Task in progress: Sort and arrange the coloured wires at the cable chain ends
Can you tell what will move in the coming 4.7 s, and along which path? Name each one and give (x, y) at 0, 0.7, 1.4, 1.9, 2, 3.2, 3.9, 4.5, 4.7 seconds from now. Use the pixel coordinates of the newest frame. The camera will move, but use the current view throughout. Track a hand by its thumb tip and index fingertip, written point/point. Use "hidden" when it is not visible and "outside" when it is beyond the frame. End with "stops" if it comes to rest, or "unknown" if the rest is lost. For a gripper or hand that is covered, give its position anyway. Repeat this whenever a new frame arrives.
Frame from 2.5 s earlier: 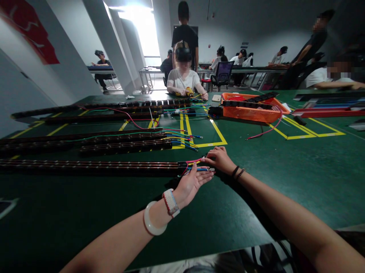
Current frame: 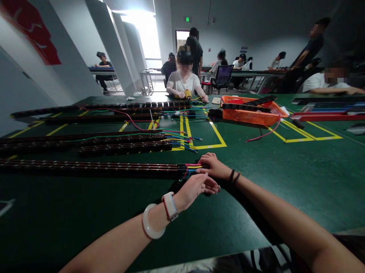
left hand: (210, 173)/(217, 185) (198, 165)/(208, 169) (196, 165)/(204, 168) (195, 166)/(206, 169) (197, 167)/(206, 168) (195, 165)/(207, 169) (197, 166)/(209, 173) (196, 166)/(207, 171) (196, 166)/(206, 169)
right hand: (196, 172)/(199, 168) (199, 169)/(202, 170) (203, 173)/(201, 165) (207, 170)/(207, 170) (207, 169)/(208, 170) (207, 167)/(214, 168) (201, 164)/(210, 168) (207, 170)/(216, 170) (204, 173)/(212, 175)

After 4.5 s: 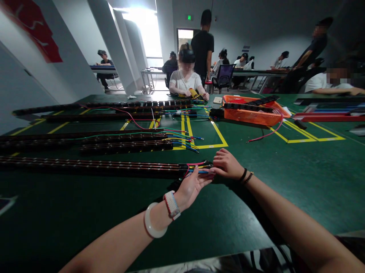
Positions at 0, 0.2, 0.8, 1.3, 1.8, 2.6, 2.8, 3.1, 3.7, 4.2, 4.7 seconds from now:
left hand: (198, 166)/(209, 171) (198, 166)/(208, 169) (208, 170)/(218, 186) (208, 170)/(218, 186) (208, 170)/(218, 186) (209, 171)/(219, 187) (209, 171)/(218, 186) (210, 170)/(218, 187) (207, 168)/(217, 183) (201, 168)/(206, 167) (198, 167)/(204, 168)
right hand: (209, 170)/(218, 170) (206, 173)/(214, 174) (205, 170)/(212, 171) (207, 165)/(211, 164) (200, 170)/(199, 166) (199, 172)/(202, 169) (199, 172)/(200, 169) (199, 172)/(199, 169) (200, 170)/(201, 170) (201, 169)/(202, 170) (203, 173)/(201, 171)

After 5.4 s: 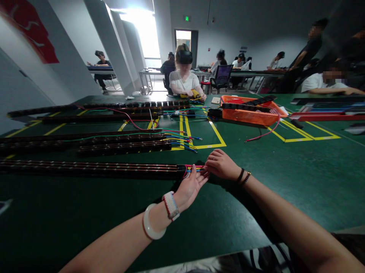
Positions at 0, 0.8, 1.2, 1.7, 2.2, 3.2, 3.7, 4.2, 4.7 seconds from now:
long black cable chain with red, yellow and blue wires: (100, 169) (101, 169) (101, 168) (101, 168) (101, 167) (101, 169) (97, 169) (92, 169) (82, 160)
left hand: (195, 166)/(206, 168) (195, 165)/(208, 170) (196, 165)/(207, 168) (198, 168)/(208, 173) (197, 167)/(209, 173) (216, 180)/(222, 193) (218, 183)/(222, 193) (218, 184)/(223, 194) (197, 177)/(201, 176)
right hand: (205, 167)/(207, 169) (201, 160)/(204, 163) (206, 172)/(214, 172) (202, 165)/(210, 167) (203, 165)/(209, 166) (203, 173)/(209, 172) (201, 167)/(202, 162) (194, 174)/(198, 166) (193, 154)/(194, 149)

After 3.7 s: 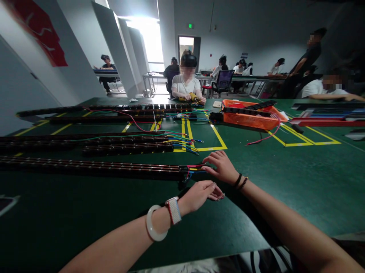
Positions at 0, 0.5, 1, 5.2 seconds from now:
long black cable chain with red, yellow and blue wires: (104, 168) (100, 168) (91, 159) (87, 152)
left hand: (219, 184)/(223, 194) (219, 185)/(224, 196) (199, 177)/(203, 177) (144, 129)/(143, 132)
right hand: (202, 169)/(204, 164) (195, 175)/(199, 168) (194, 156)/(195, 151) unknown

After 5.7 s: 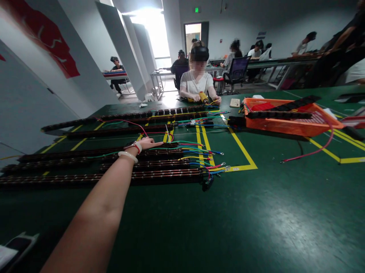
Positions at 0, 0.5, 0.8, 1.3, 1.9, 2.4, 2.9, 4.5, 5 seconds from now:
long black cable chain with red, yellow and blue wires: (108, 178) (108, 178) (108, 178) (108, 178) (108, 178) (108, 178) (108, 178) (89, 185) (95, 173)
long black cable chain with white zip tie and green, red and blue wires: (104, 152) (104, 152) (104, 152) (104, 143) (89, 160) (76, 174) (68, 230) (74, 217) (74, 217)
left hand: (163, 144)/(154, 147) (162, 143)/(153, 144) (161, 140)/(152, 141) (145, 124)/(141, 121) (85, 159)/(112, 144) (61, 173)/(97, 154) (76, 221)/(102, 198) unknown

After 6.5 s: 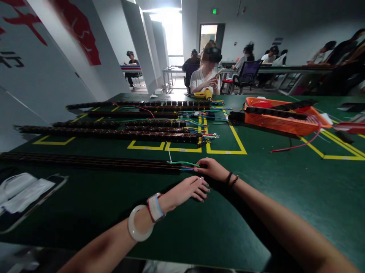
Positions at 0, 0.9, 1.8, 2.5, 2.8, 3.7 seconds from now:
long black cable chain with white zip tie and green, red and blue wires: (94, 162) (108, 164) (87, 167) stops
left hand: (204, 178)/(208, 187) (205, 172)/(212, 178) (196, 168)/(206, 171) (195, 167)/(198, 170) (196, 168)/(196, 171) (194, 165)/(203, 171)
right hand: (195, 170)/(195, 169) (199, 169)/(198, 168) (197, 171)/(197, 170) (196, 172)/(197, 172) (197, 179)/(192, 172) (206, 182)/(210, 181)

